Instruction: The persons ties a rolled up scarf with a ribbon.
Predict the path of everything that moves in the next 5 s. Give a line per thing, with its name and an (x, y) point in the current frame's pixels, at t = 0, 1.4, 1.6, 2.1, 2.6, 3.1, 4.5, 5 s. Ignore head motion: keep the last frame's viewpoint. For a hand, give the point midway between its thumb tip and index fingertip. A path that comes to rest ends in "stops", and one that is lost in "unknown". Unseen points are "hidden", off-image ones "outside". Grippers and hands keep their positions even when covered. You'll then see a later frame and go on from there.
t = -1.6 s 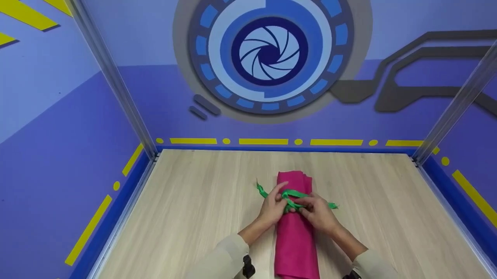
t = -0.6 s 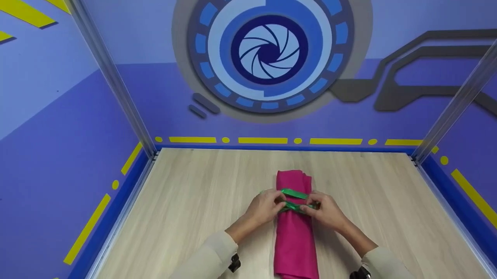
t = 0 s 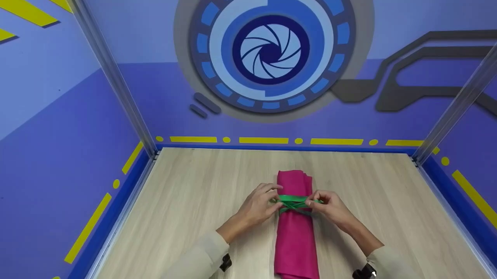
left hand: (283, 206) (269, 201) (264, 203) (255, 208) (251, 210) (252, 211) (253, 208) (256, 201)
right hand: (313, 207) (325, 206) (329, 209) (337, 217) (339, 219) (341, 220) (340, 219) (343, 208)

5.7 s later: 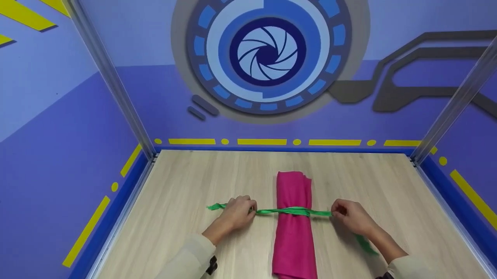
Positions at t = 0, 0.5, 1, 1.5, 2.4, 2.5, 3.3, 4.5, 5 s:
left hand: (258, 213) (261, 212) (270, 221) (273, 221) (274, 218) (274, 217) (282, 215) (279, 202) (279, 195)
right hand: (335, 215) (333, 213) (331, 211) (332, 221) (332, 230) (332, 230) (324, 224) (324, 217) (329, 199)

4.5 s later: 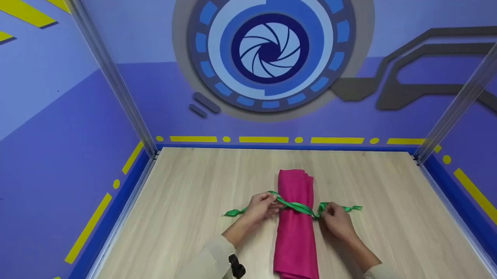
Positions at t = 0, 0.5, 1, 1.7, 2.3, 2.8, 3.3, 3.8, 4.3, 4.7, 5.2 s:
left hand: (280, 200) (281, 194) (287, 189) (291, 192) (301, 199) (303, 197) (299, 196) stops
right hand: (325, 216) (331, 198) (324, 191) (322, 193) (305, 191) (299, 195) (303, 196) (305, 195) (307, 201) (301, 208) (299, 205)

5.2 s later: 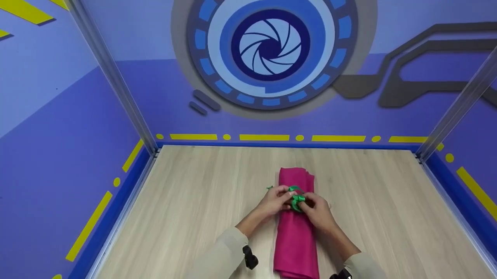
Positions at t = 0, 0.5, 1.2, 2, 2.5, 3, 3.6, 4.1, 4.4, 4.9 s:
left hand: (296, 196) (296, 196) (294, 196) (289, 194) (287, 194) (285, 194) (281, 186) (281, 189) (278, 192) (271, 196)
right hand: (300, 203) (304, 201) (306, 202) (314, 202) (322, 209) (322, 196) (321, 197) (323, 197) (324, 198) (327, 200)

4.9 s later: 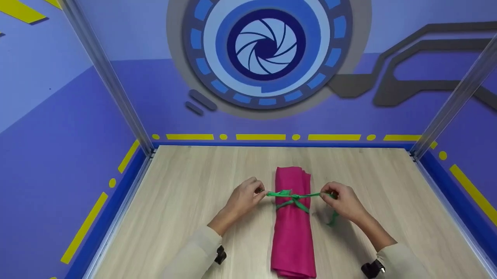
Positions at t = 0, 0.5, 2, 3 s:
left hand: (268, 195) (268, 197) (253, 205) (243, 200)
right hand: (323, 198) (323, 201) (335, 211) (350, 207)

